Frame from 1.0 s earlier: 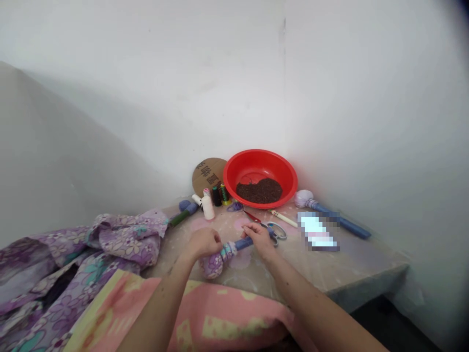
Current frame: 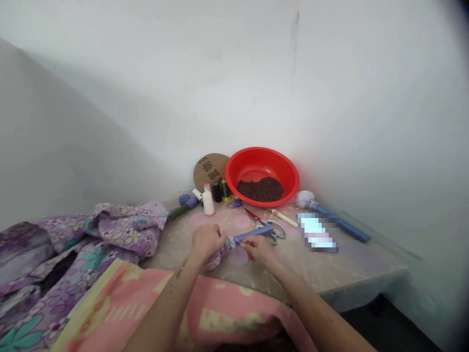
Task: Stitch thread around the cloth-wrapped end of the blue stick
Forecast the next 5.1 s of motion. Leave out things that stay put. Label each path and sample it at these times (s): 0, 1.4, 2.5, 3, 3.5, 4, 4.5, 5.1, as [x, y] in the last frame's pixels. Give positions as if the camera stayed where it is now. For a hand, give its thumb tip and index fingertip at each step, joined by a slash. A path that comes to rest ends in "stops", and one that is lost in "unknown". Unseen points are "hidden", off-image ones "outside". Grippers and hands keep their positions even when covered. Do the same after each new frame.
silver scissors: [269, 226] [269, 226] [269, 226] [263, 223] [267, 217] [280, 212] [270, 226] [257, 245]
needle with white thread: [236, 242] [228, 245] [222, 235] [221, 233] [219, 235] [218, 233] [214, 227] [219, 219]
left hand: [222, 233]/[217, 235] [217, 226]/[214, 230] [218, 235]/[216, 236] [219, 232]/[217, 235] [217, 235]/[215, 237] [217, 233]/[215, 236] [214, 225]/[213, 230] [218, 222]/[218, 218]

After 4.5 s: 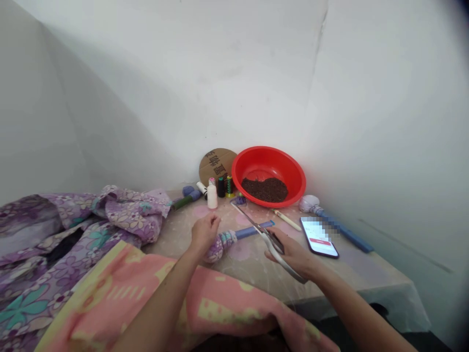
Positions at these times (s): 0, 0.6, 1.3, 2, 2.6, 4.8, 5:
silver scissors: [275, 226] [261, 242] [272, 220] [281, 228] [285, 233] stops
needle with white thread: [219, 221] [224, 213] [219, 208] [229, 211] [242, 229] stops
left hand: [219, 219]/[217, 224] [223, 216]/[223, 213] [218, 215]/[219, 208] [233, 214]/[230, 206] [250, 218]/[248, 209] unknown

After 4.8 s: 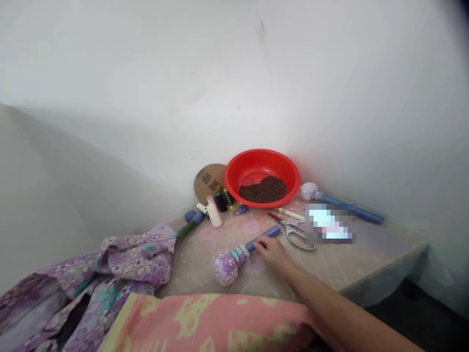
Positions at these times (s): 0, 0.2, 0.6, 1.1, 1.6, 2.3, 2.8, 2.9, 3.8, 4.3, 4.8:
needle with white thread: [254, 243] [251, 243] [244, 248] [247, 251] [244, 258] stops
right hand: [257, 243]/[256, 250] [254, 243]/[252, 249] [246, 248]/[245, 253] [251, 255]/[249, 259] [248, 261]/[245, 263] [249, 261]/[242, 260] [250, 262]/[241, 260] [250, 262]/[241, 261] [250, 262]/[242, 263] [247, 264]/[243, 266] [246, 262]/[244, 263]

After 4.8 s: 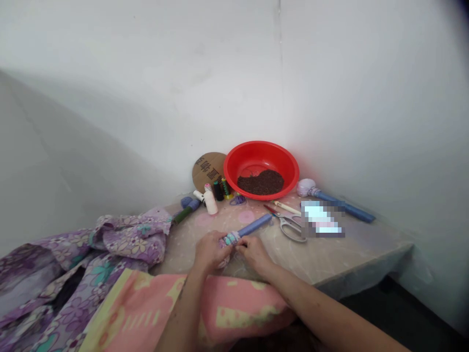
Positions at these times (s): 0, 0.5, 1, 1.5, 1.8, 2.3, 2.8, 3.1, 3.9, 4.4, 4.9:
needle with white thread: [236, 244] [236, 242] [236, 241] [233, 235] [231, 234] [230, 228] [232, 230] [234, 227] [243, 191] [254, 189] [236, 237]
right hand: [238, 248]/[236, 249] [238, 245]/[239, 244] [240, 244]/[237, 243] [237, 236]/[234, 237] [233, 235]/[232, 237] [232, 227]/[232, 233] [234, 231]/[233, 235] [235, 226]/[235, 230] [247, 186]/[247, 188] [257, 188]/[256, 191] [239, 239]/[237, 239]

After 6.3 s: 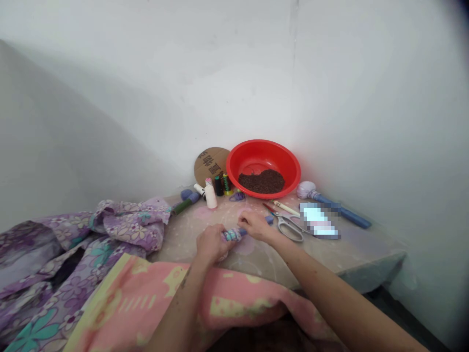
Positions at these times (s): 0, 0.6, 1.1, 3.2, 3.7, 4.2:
needle with white thread: [239, 223] [254, 197] [253, 198] [233, 239] [255, 251] [261, 217]
left hand: [233, 240]/[225, 234] [233, 243]/[225, 234] [233, 240]/[227, 234] [201, 274]/[210, 282] unknown
right hand: [241, 223]/[240, 225] [258, 195]/[257, 197] [257, 197]/[258, 201] [257, 210]/[256, 212] [260, 209]/[259, 209] [258, 206]/[257, 206]

